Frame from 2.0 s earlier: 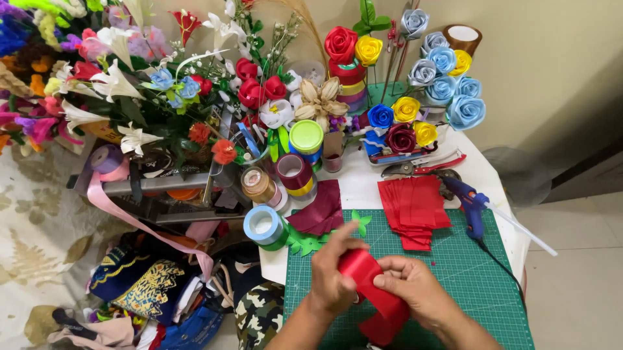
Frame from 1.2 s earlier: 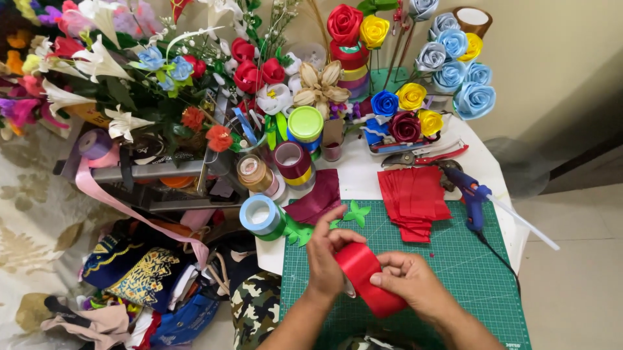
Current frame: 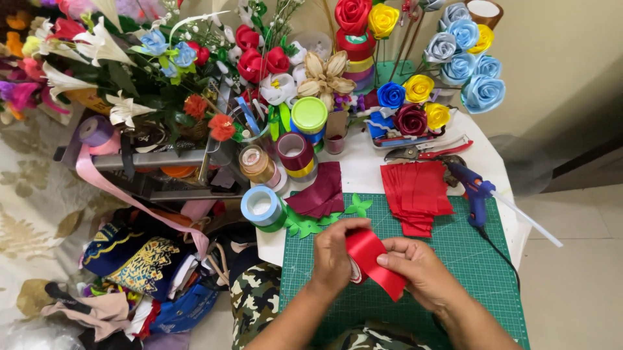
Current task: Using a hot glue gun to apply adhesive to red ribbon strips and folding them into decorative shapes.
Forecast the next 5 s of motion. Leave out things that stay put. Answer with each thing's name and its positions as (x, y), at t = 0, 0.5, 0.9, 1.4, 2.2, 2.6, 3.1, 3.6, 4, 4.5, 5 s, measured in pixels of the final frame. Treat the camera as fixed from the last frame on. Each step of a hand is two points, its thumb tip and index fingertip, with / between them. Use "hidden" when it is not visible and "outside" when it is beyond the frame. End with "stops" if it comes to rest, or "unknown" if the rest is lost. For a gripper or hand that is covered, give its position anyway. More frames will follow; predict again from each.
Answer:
red ribbon roll: (363, 252) (368, 253) (361, 255) (364, 255) (366, 248) (367, 249) (367, 248) (362, 246) (359, 246) (363, 250) (380, 263)
blue hot glue gun: (473, 185) (473, 185) (473, 185) (475, 182) (445, 254) (442, 250) (442, 249) (467, 240) (511, 185) (475, 174) (478, 175)
left hand: (337, 231)/(368, 225) (379, 299)/(377, 231) (359, 260)/(360, 231) (358, 249)/(359, 233) (377, 262)/(357, 214) (378, 267)/(356, 212) (377, 265)/(357, 213) (371, 262)/(351, 211) (362, 256)/(356, 223) (357, 246)/(359, 232) (369, 256)/(369, 248)
right hand: (378, 259)/(370, 251) (381, 253)/(379, 254) (414, 246)/(415, 232) (462, 190)/(471, 188) (434, 270)/(433, 278) (432, 265)/(435, 278) (432, 264)/(445, 282) (459, 257)/(458, 273) (498, 190)/(493, 195) (464, 179)/(471, 176) (423, 272)/(452, 230)

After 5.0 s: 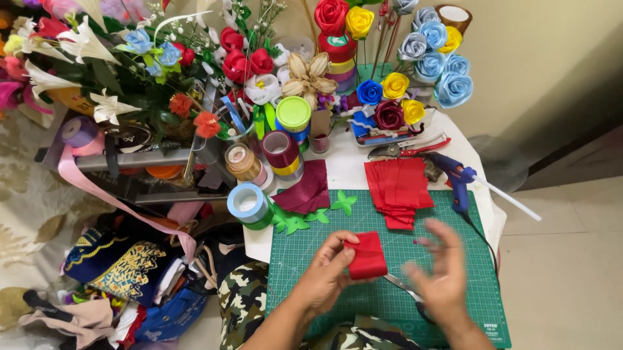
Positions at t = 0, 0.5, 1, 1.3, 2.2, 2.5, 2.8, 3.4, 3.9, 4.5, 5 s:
red ribbon roll: (365, 257) (374, 287) (367, 275) (332, 247) (240, 193) stops
stack of red ribbon strips: (398, 190) (398, 190) (398, 190) (398, 190) (398, 190) (396, 187) (394, 185) (386, 182) (382, 181) (372, 182) (375, 181)
left hand: (354, 250)/(354, 243) (365, 295)/(366, 270) (374, 301)/(360, 252) (347, 266)/(320, 234) (260, 196)/(219, 190) (307, 220)/(248, 205) (369, 199)/(365, 191) (383, 206)/(378, 201) (381, 203)/(379, 199) (385, 205)/(386, 202) (374, 198)/(373, 196)
right hand: (405, 264)/(432, 223) (369, 301)/(368, 267) (352, 282)/(370, 258) (357, 276)/(360, 235) (371, 268)/(373, 239) (411, 199)/(434, 188) (400, 194)/(425, 186) (389, 201)/(403, 184) (388, 200)/(406, 179) (389, 193)/(396, 175) (385, 197)/(398, 173)

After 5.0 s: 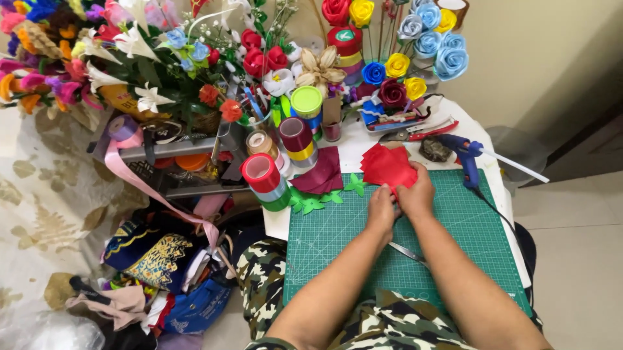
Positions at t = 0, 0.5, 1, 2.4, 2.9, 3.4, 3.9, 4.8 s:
blue hot glue gun: (463, 149) (463, 149) (463, 149) (463, 149) (463, 149) (464, 152) (464, 151) (447, 229)
black-handled scissors: (413, 256) (413, 256) (426, 267) (440, 208) stops
stack of red ribbon strips: (388, 167) (372, 216) (358, 235) (349, 227) stops
dark glue-covered stone rest: (434, 149) (434, 149) (434, 149) (434, 149) (434, 149) (434, 149) (443, 151) (417, 231)
left hand: (388, 183)/(387, 183) (368, 215)/(363, 212) (355, 232)/(357, 222) (318, 296)/(329, 294) (440, 338)/(445, 332) unknown
right hand: (399, 184)/(411, 161) (380, 243)/(389, 216) (423, 275)/(424, 258) (445, 301)/(448, 310) (467, 185)/(489, 164) (453, 167)/(468, 161) (457, 166)/(470, 163) (449, 248)/(448, 243)

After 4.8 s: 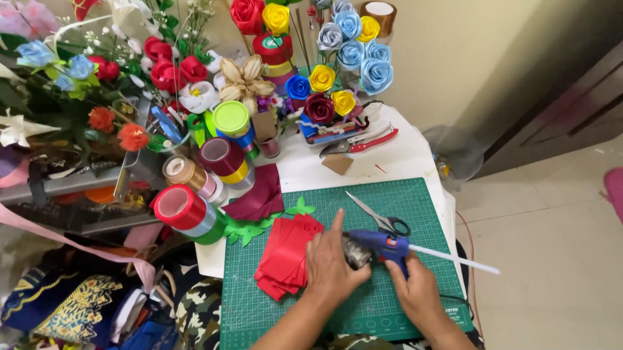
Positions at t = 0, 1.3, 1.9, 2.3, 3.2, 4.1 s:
blue hot glue gun: (386, 245) (405, 243) (409, 243) (408, 246) (404, 232) (404, 232)
stack of red ribbon strips: (287, 255) (300, 250) (301, 252) (295, 253) (284, 269) (277, 273)
left hand: (368, 264)/(339, 209) (301, 265)/(273, 238) (309, 257)/(274, 234) (339, 265)/(316, 214) (262, 246)/(243, 226) (267, 276)/(246, 249)
right hand: (391, 262)/(391, 256) (409, 265)/(421, 250) (412, 261)/(426, 242) (409, 260)/(423, 244) (412, 274)/(420, 267) (279, 261)/(285, 261)

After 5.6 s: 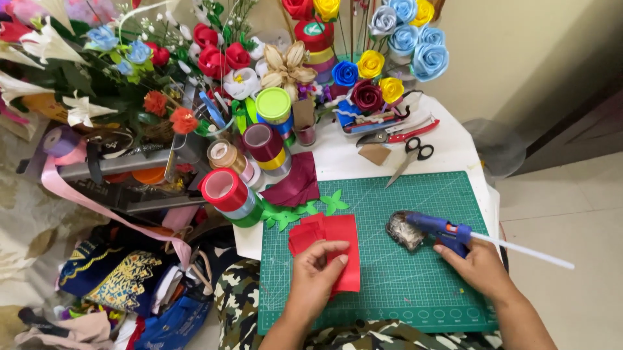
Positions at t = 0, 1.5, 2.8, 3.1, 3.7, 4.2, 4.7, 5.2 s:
blue hot glue gun: (445, 231) (463, 274) (464, 272) (464, 279) (432, 293) (433, 292) (452, 249) (450, 224)
single red ribbon strip: (342, 252) (368, 263) (380, 265) (355, 248) (333, 234) (334, 234) (329, 233) (345, 242)
left hand: (345, 257)/(349, 246) (370, 273)/(365, 237) (381, 277)/(379, 247) (359, 258)/(345, 228) (340, 247)/(319, 219) (342, 246)/(319, 218) (336, 244)/(314, 216) (350, 250)/(329, 217)
right hand: (439, 249)/(445, 247) (447, 286)/(450, 274) (451, 289)/(464, 267) (452, 293)/(457, 274) (426, 309)/(428, 286) (426, 307)/(429, 286) (441, 267)/(443, 259) (441, 241)/(458, 223)

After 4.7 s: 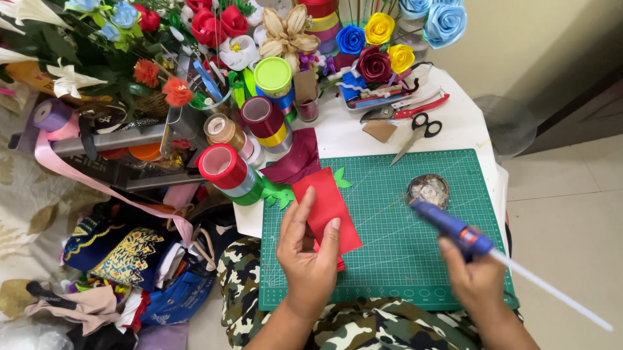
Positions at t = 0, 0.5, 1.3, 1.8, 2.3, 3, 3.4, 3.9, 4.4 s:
blue hot glue gun: (455, 228) (453, 202) stops
single red ribbon strip: (328, 211) (345, 220) (379, 250) (388, 246) (389, 234) (387, 234) (388, 232) (387, 227) (392, 223)
left hand: (335, 222)/(312, 193) (349, 228)/(328, 195) (381, 254)/(375, 217) (380, 250)/(362, 203) (371, 245)/(360, 203) (361, 242)/(354, 201) (371, 245)/(349, 199) (366, 241)/(337, 193) (380, 242)/(354, 204)
right hand: (443, 246)/(445, 238) (444, 220)/(463, 201) (401, 265)/(403, 242) (391, 278)/(388, 266) (387, 256)/(390, 258) (384, 251)/(388, 258) (382, 251)/(386, 258) (382, 250)/(391, 252) (383, 250)/(396, 250)

